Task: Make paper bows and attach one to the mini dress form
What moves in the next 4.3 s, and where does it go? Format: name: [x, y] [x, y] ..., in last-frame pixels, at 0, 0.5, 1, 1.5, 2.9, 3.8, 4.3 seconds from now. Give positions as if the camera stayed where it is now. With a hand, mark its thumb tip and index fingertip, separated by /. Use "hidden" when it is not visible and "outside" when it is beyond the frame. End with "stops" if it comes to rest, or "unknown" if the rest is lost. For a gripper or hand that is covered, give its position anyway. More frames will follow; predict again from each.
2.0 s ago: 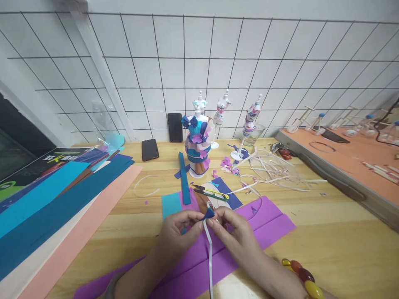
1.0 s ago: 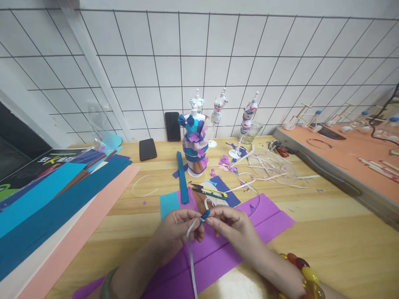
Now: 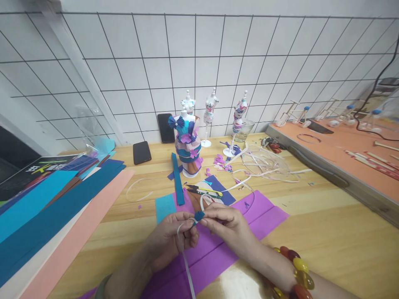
small dark blue paper bow: [198, 217] [202, 227] [204, 243] [204, 240] [200, 217] stops
long white ribbon strip: [184, 252] [178, 248] [186, 239] [209, 247] [202, 249] stops
left hand: [195, 220]/[196, 222] [196, 230]/[198, 230] [196, 242]/[199, 240] [196, 239]/[200, 239] [192, 224]/[198, 227] [194, 225]/[198, 229] [190, 223]/[195, 227]
right hand: [202, 220]/[198, 225] [202, 230]/[194, 211] [207, 242]/[198, 248] [204, 240]/[203, 246] [202, 224]/[199, 218] [200, 221]/[202, 224] [200, 226]/[203, 227]

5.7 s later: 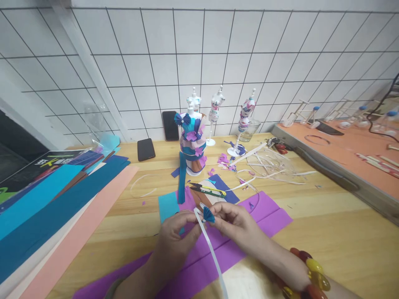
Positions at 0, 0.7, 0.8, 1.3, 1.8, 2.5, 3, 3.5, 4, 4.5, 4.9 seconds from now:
small dark blue paper bow: [208, 215] [210, 218] [210, 219] [212, 223] [207, 234] [206, 216] [208, 215] [208, 214] [208, 214] [205, 214] [208, 213]
long white ribbon strip: [210, 247] [207, 249] [206, 249] [204, 250] [191, 251] [201, 253] [209, 248] [214, 246] [216, 247] [209, 248] [215, 247]
left hand: [203, 226]/[208, 223] [202, 222]/[209, 223] [202, 223]/[210, 224] [203, 226]/[209, 228] [200, 221]/[206, 218] [199, 236]/[212, 231] [198, 223]/[205, 224] [197, 224]/[206, 222] [197, 223]/[205, 222] [197, 222]/[202, 220] [198, 223]/[204, 219]
right hand: [209, 218]/[209, 219] [208, 222]/[206, 216] [208, 222]/[205, 208] [207, 227]/[209, 222] [203, 236]/[205, 237] [207, 219]/[208, 217] [207, 221]/[208, 219] [205, 219]/[208, 224] [205, 219]/[207, 224] [206, 231]/[206, 220] [208, 219]/[207, 221]

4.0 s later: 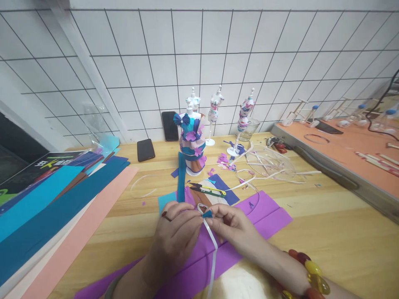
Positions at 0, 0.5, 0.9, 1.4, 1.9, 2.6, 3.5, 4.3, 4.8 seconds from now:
right hand: [205, 219]/[207, 223] [206, 230]/[206, 219] [208, 219]/[207, 221] [208, 215]/[208, 229] [207, 217]/[207, 227] stops

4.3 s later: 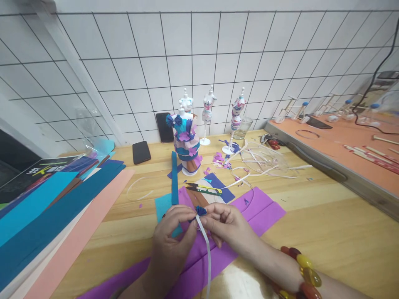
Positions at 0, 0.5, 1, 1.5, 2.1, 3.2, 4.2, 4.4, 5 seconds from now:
small dark blue paper bow: [201, 211] [202, 212] [202, 212] [200, 213] [199, 214] [198, 210] [189, 202] [187, 201] [192, 208]
long white ribbon strip: [208, 244] [209, 245] [209, 247] [207, 247] [192, 251] [199, 248] [201, 243] [201, 248] [198, 246]
left hand: [197, 222]/[198, 222] [197, 222]/[199, 222] [198, 222]/[199, 220] [192, 222]/[198, 219] [189, 220]/[197, 216] [194, 219]/[198, 218] [191, 210]/[187, 208] [189, 209]/[186, 209] [191, 214]/[190, 213]
right hand: [200, 218]/[201, 218] [200, 217]/[202, 218] [202, 217]/[202, 221] [203, 217]/[207, 211] [199, 229]/[201, 236] [200, 221]/[205, 231] [197, 232]/[197, 237] [198, 238]/[194, 239] [213, 198]/[203, 191]

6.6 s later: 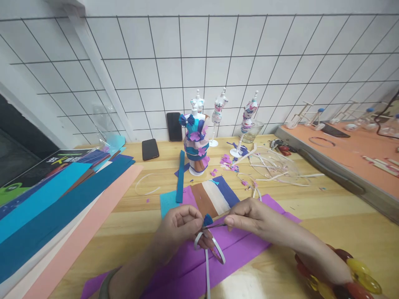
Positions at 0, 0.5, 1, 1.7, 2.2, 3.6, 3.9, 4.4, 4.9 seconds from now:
small dark blue paper bow: [208, 220] [207, 221] [200, 211] [194, 205] [192, 198] [205, 213] [208, 219] [207, 225] [205, 226]
long white ribbon strip: [206, 253] [207, 253] [203, 249] [203, 245] [186, 220] [266, 223] stops
yellow and black thread snips: hidden [218, 226] [216, 221] [218, 224] [215, 236] [242, 190] stops
left hand: [207, 219]/[202, 225] [206, 219]/[203, 226] [199, 208]/[195, 216] [192, 206]/[189, 210] [189, 200]/[187, 203] [202, 212]/[198, 223] [205, 217]/[201, 225] [207, 220]/[202, 232] [206, 221]/[203, 238]

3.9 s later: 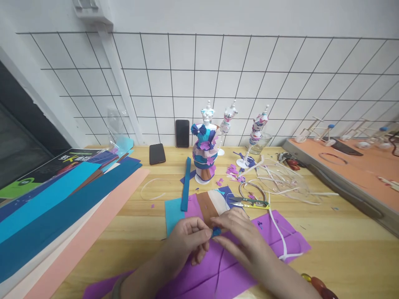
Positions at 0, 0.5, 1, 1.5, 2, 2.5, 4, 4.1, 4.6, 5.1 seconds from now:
small dark blue paper bow: [216, 232] [215, 237] [213, 239] [208, 237] [209, 233] [209, 226] stops
left hand: [213, 229]/[208, 237] [215, 232]/[209, 245] [213, 233]/[210, 251] [210, 226]/[210, 246] [206, 216]/[209, 235] [210, 223]/[209, 234] [209, 222]/[208, 233] [208, 220]/[207, 231] [210, 223]/[206, 226] [208, 223]/[205, 226]
right hand: [218, 238]/[211, 223] [218, 244]/[208, 238] [217, 244]/[212, 241] [218, 241]/[213, 240] [219, 237]/[215, 239] [220, 231]/[209, 227] [222, 232]/[209, 222] [221, 234]/[208, 224] [220, 234]/[208, 221] [218, 225]/[212, 224]

